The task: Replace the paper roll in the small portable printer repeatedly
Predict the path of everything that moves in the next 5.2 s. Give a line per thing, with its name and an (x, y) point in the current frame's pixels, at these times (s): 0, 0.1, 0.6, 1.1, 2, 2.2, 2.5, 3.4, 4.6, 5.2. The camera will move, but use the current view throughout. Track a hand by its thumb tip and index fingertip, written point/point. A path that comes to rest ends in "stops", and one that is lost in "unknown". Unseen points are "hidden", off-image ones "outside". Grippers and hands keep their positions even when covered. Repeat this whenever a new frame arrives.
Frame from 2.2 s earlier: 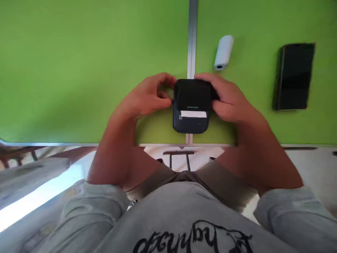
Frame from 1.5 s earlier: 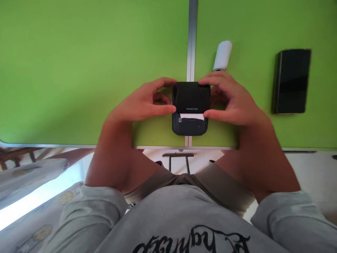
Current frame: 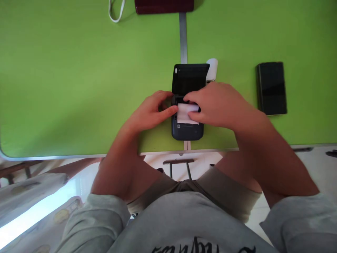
thin paper roll with wide black core: (187, 112) (189, 111) (257, 78) (247, 72) (240, 73) stops
thicker paper roll with narrow core: (212, 70) (212, 70) (212, 70) (212, 70) (212, 70) (208, 69) (215, 75) (216, 92) (191, 105) (188, 109)
left hand: (179, 109)/(177, 100) (180, 108)/(178, 100) (181, 111)/(179, 83) (180, 113)/(179, 84) (178, 111)/(177, 84) (178, 111)/(178, 85) (178, 111)/(178, 84) (178, 111)/(179, 85) (181, 121)/(179, 85) (182, 118)/(179, 85)
right hand: (191, 112)/(189, 108) (193, 114)/(191, 109) (245, 83)/(245, 76) (237, 75)/(245, 74) (220, 68)/(214, 60) (203, 77)/(204, 63) (207, 81)/(210, 63) (209, 99)/(211, 87) (186, 111)/(194, 107) (190, 111)/(190, 115)

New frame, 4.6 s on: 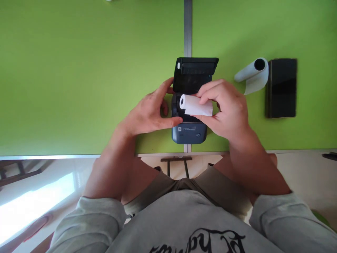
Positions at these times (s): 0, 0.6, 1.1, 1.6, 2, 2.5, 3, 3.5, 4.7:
thicker paper roll with narrow core: (196, 105) (191, 110) (189, 117) (191, 119) (190, 122) (191, 128) stops
left hand: (183, 122)/(182, 81) (185, 120)/(181, 81) (192, 126)/(178, 74) (186, 133)/(171, 67) (187, 133)/(176, 72) (189, 133)/(181, 75) (189, 114)/(186, 90) (191, 114)/(187, 93) (170, 118)/(179, 99)
right hand: (189, 112)/(199, 109) (194, 112)/(193, 116) (189, 134)/(191, 129) (198, 109)/(222, 56) (211, 109)/(203, 83) (203, 119)/(193, 97) (194, 116)/(189, 97) (193, 118)/(188, 100) (196, 117)/(186, 97)

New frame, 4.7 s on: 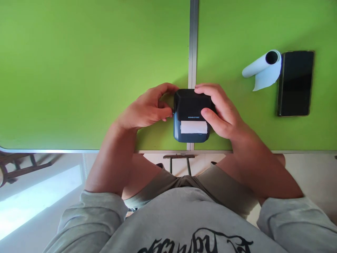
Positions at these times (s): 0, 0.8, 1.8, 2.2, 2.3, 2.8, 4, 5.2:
thicker paper roll with narrow core: (194, 127) (194, 127) (194, 127) (194, 127) (194, 127) (194, 127) (275, 94) (229, 87)
left hand: (174, 114)/(182, 95) (171, 113)/(180, 97) (165, 130)/(180, 104) (164, 126)/(176, 100) (165, 123)/(174, 97) (181, 136)/(185, 100) (189, 142)/(192, 105) (193, 143)/(189, 108)
right hand: (200, 114)/(191, 93) (200, 113)/(191, 90) (203, 111)/(191, 90) (197, 125)/(195, 86) (198, 122)/(196, 88) (221, 78)/(233, 83) (272, 93)/(251, 92) (211, 97)/(226, 72)

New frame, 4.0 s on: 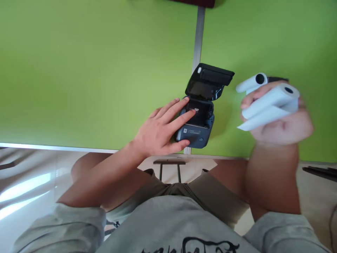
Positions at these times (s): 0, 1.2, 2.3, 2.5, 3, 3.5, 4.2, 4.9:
thin paper roll with wide black core: (252, 84) (252, 84) (218, 122) (211, 111) (201, 107) (197, 112) (198, 114) (200, 118)
thicker paper roll with narrow core: (271, 105) (226, 98) (230, 98) stops
left hand: (189, 144)/(194, 110) (192, 146)/(191, 113) (193, 150)/(191, 102) (193, 151)/(187, 95) (193, 150)/(189, 99) (194, 150)/(192, 101) (192, 148)/(192, 122) (188, 148)/(201, 129)
right hand: (265, 105)/(248, 103) (210, 105)/(224, 85) (207, 121)/(206, 112) (203, 113)/(205, 109) (204, 109)/(198, 109) (204, 110)/(201, 116) (205, 130)/(198, 126) (198, 131)/(201, 119)

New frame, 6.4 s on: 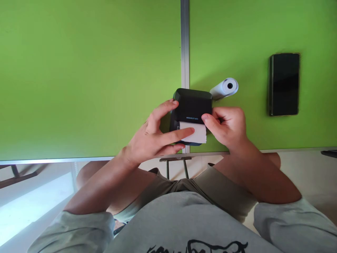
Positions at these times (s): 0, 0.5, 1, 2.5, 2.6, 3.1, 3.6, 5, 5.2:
small black portable printer: (192, 116) (191, 116) (190, 116) (186, 112) (187, 112) (187, 111) (186, 108) stops
thin paper roll with wide black core: (193, 132) (185, 126) (185, 126) (185, 126) (185, 126) (185, 126) (185, 126) (281, 69) (270, 74)
left hand: (181, 147)/(194, 133) (186, 151)/(187, 106) (187, 151)/(181, 101) (184, 149)/(169, 98) (184, 149)/(170, 99) (185, 149)/(171, 99) (186, 148)/(170, 97) (185, 143)/(177, 112) (184, 141)/(178, 112)
right hand: (197, 115)/(221, 129) (191, 115)/(221, 122) (194, 114)/(218, 121) (191, 122)/(209, 123) (190, 123)/(209, 122) (193, 119)/(214, 121) (202, 85)/(213, 93) (260, 65)/(268, 72) (256, 67)/(262, 78)

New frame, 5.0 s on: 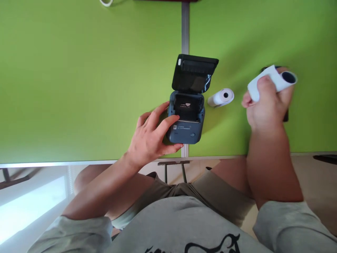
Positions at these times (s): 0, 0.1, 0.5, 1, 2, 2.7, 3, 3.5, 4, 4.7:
small black portable printer: (187, 111) (186, 112) (186, 112) (187, 112) (190, 115) (190, 118) (191, 117) (190, 115) (192, 114) (191, 118)
thin paper roll with wide black core: (271, 82) (262, 86) (251, 81) stops
thicker paper roll with narrow core: (221, 98) (221, 98) (221, 98) (221, 98) (240, 95) (196, 108) (190, 111) (191, 119) (193, 124) (189, 134)
left hand: (185, 147)/(178, 118) (184, 145)/(178, 117) (183, 145)/(178, 117) (184, 144)/(177, 118) (188, 152)/(182, 122) (187, 151)/(182, 123) (187, 151)/(183, 122) (188, 151)/(186, 115) (183, 147)/(193, 129) (183, 148)/(187, 131)
right hand: (253, 78)/(261, 83) (249, 79)/(255, 89) (238, 87)/(254, 73) (254, 97)/(261, 70) (223, 109)/(248, 90) (191, 109)/(192, 110) (193, 107)/(189, 113) (192, 124)/(195, 131) (211, 102)/(221, 75) (222, 115)/(203, 107)

